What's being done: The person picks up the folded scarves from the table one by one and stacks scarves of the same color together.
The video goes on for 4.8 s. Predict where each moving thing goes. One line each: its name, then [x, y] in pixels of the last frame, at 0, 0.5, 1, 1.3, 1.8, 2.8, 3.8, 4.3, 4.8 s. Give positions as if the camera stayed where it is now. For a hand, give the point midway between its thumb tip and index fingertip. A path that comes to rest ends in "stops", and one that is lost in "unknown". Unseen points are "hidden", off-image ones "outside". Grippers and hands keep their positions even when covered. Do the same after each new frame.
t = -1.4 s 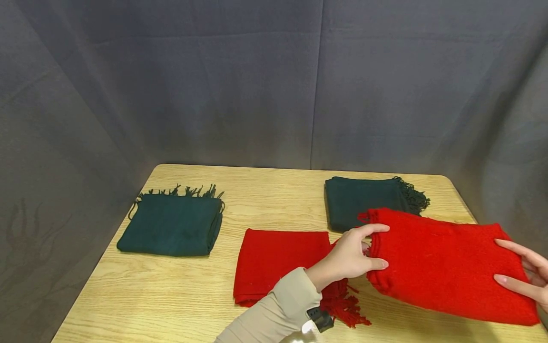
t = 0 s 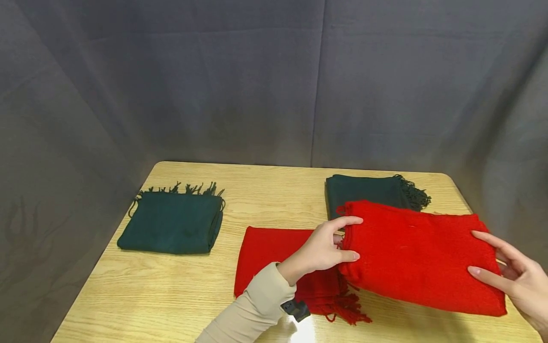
folded red fringed scarf: [419, 258] [406, 254] [397, 251] [391, 248] [381, 247] [353, 240] [326, 235] [315, 234] [305, 239]
left hand: [358, 235] [348, 232] [338, 231] [333, 229] [323, 229] [299, 223] [275, 220] [268, 220] [260, 225]
right hand: [459, 244] [447, 240] [438, 238] [432, 236] [423, 235] [397, 228] [372, 224] [360, 224] [350, 228]

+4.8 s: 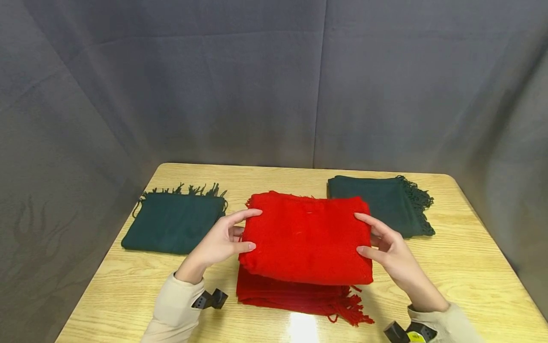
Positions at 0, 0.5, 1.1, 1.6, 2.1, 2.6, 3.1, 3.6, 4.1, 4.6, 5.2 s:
folded red fringed scarf: [307, 239] [299, 243] [291, 248] [291, 254] [290, 259] stops
left hand: [261, 225] [256, 230] [250, 236] [251, 242] [251, 248] [250, 251] [251, 253] [245, 249] [250, 250] [254, 247] [260, 246]
right hand: [351, 228] [342, 231] [332, 235] [330, 240] [328, 246] [328, 250] [329, 254] [335, 253] [334, 254] [326, 251] [319, 249]

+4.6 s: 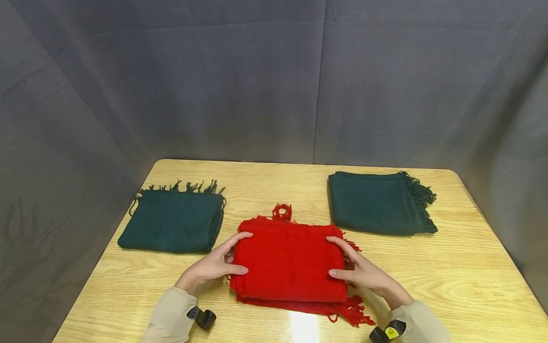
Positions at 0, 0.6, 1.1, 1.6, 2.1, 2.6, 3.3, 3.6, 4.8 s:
folded red fringed scarf: [289, 262] [289, 261] [289, 260] [288, 259] [286, 257] [285, 254] [281, 246] [280, 240] [280, 223]
folded red fringed scarf: [291, 306] [292, 305] [293, 305] [292, 304] [291, 302] [289, 301] [286, 291] [286, 284] [285, 266]
left hand: [253, 246] [259, 245] [261, 246] [260, 245] [258, 242] [256, 240] [253, 232] [251, 227] [250, 210]
right hand: [326, 250] [320, 247] [319, 248] [318, 247] [317, 244] [317, 242] [314, 234] [313, 228] [312, 212]

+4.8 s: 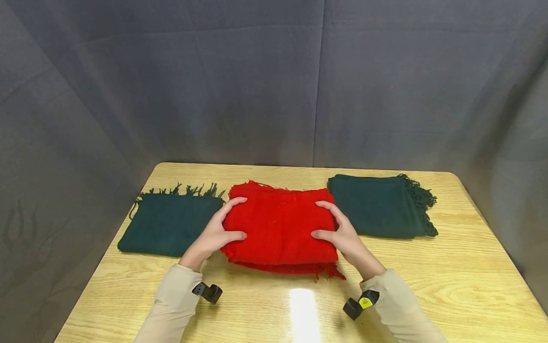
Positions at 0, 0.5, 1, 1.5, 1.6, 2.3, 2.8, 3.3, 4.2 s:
folded red fringed scarf: [280, 226] [280, 217] [280, 211] [281, 205] [280, 204] [279, 194] [279, 188] [276, 182] [275, 174]
folded red fringed scarf: [284, 270] [284, 259] [283, 251] [284, 245] [284, 244] [282, 233] [282, 225] [279, 219] [279, 209]
left hand: [250, 214] [251, 205] [250, 199] [252, 193] [252, 192] [251, 183] [250, 177] [247, 171] [246, 166]
right hand: [312, 215] [312, 207] [311, 200] [311, 195] [310, 194] [309, 184] [307, 176] [304, 171] [306, 164]

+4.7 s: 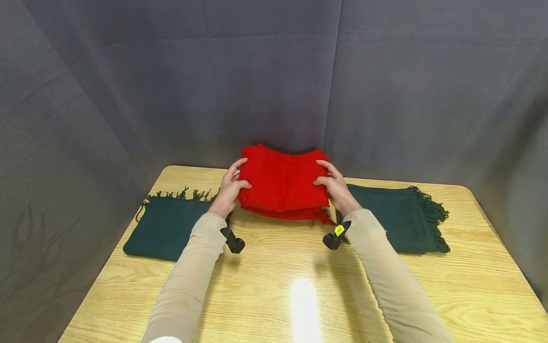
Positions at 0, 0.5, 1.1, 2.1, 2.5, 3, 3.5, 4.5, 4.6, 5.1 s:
folded red fringed scarf: hidden [285, 218] [280, 217] [289, 239] stops

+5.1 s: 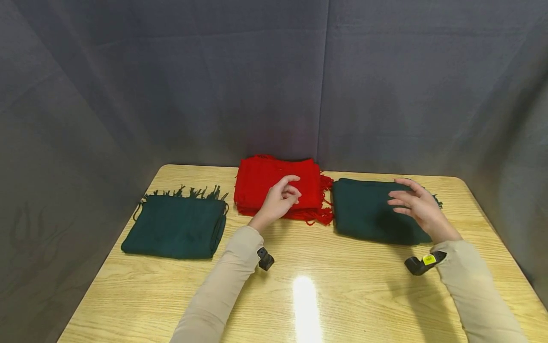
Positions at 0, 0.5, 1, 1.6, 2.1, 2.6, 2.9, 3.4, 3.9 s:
folded dark green fringed scarf: [384, 212] [384, 212] [384, 212] [384, 212] [381, 211] [381, 211] [381, 214] [380, 219] [379, 223]
left hand: [299, 186] [313, 185] [326, 186] [332, 192] [338, 198] [339, 200] [340, 202] [340, 203] [341, 207]
right hand: [389, 184] [406, 180] [414, 180] [414, 191] [407, 195] stops

